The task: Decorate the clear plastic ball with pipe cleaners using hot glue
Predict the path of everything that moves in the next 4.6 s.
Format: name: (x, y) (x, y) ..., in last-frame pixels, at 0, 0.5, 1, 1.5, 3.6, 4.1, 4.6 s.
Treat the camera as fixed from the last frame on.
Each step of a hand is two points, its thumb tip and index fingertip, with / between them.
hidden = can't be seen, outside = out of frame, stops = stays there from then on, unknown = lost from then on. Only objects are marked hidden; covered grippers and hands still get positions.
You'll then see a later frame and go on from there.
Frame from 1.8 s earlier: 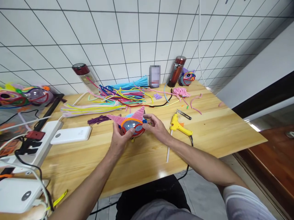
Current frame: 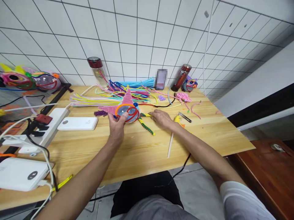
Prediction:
clear plastic ball decorated with pink pipe-cleaner ears: (127, 112) (133, 116) (141, 119) (143, 119) (145, 116) stops
pliers with yellow-green handles: (144, 122) (148, 119) (153, 111) (158, 108) stops
left hand: (127, 112)/(118, 108) (134, 116)/(125, 111) (145, 122)/(134, 116) (146, 122)/(135, 116) (148, 121)/(137, 115) stops
right hand: (152, 117)/(149, 115) (147, 122)/(148, 109) (156, 116)/(154, 106) (149, 125)/(148, 112) unknown

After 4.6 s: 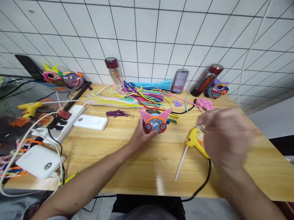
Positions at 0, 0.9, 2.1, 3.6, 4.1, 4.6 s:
left hand: (158, 130)/(148, 122) (156, 129)/(150, 118) (156, 130)/(150, 120) (139, 115)/(140, 115) (140, 121)/(142, 117) unknown
right hand: (204, 117)/(197, 118) (161, 131)/(163, 123) (160, 133)/(163, 122) (157, 137)/(165, 116) (158, 137)/(166, 115) (157, 138)/(168, 115)

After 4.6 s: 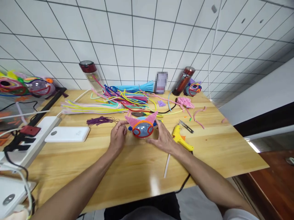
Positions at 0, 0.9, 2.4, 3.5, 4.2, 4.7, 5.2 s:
right hand: (145, 140)/(153, 116) (158, 129)/(162, 113) (182, 110)/(180, 120) (150, 137)/(153, 118) (149, 136)/(151, 118) (148, 137)/(150, 116) (148, 137)/(152, 114)

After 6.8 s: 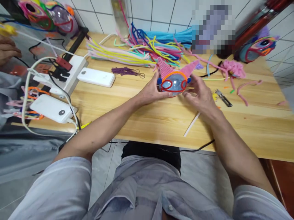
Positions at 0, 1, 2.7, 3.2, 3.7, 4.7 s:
right hand: (179, 94)/(185, 73) (190, 83)/(195, 70) (176, 95)/(185, 72) (177, 94)/(185, 70) (177, 95)/(185, 72) (190, 86)/(189, 73)

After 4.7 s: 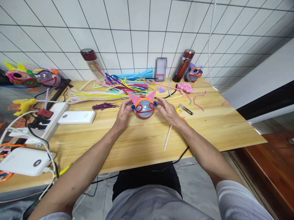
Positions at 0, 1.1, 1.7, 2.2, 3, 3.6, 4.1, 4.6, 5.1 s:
clear plastic ball decorated with pink pipe-cleaner ears: (145, 108) (143, 108) (144, 107) (144, 107) (143, 107) (142, 107) (141, 103) stops
right hand: (157, 108)/(154, 99) (150, 114)/(152, 96) (150, 115)/(152, 96) (149, 114)/(152, 96) (149, 116)/(151, 98) (151, 113)/(154, 97) (166, 102)/(163, 105) (165, 102)/(163, 104) (166, 99)/(162, 101)

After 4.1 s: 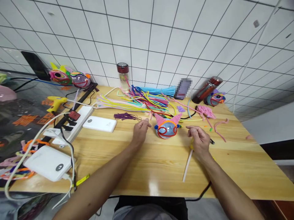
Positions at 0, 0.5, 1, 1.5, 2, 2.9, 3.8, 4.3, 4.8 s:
clear plastic ball decorated with pink pipe-cleaner ears: (167, 128) (167, 128) (167, 128) (167, 128) (166, 124) (170, 131) (172, 129) (149, 112) (147, 112)
pliers with yellow-green handles: (177, 120) (177, 120) (177, 120) (177, 120) hidden hidden hidden (166, 121) (170, 125)
right hand: (191, 128)/(186, 129) (190, 127)/(185, 128) (192, 125)/(185, 125) (186, 126)/(181, 125) (173, 126)/(173, 118) (172, 137)/(173, 124) (177, 130)/(177, 117) (171, 129)/(171, 130) (181, 133)/(178, 137)

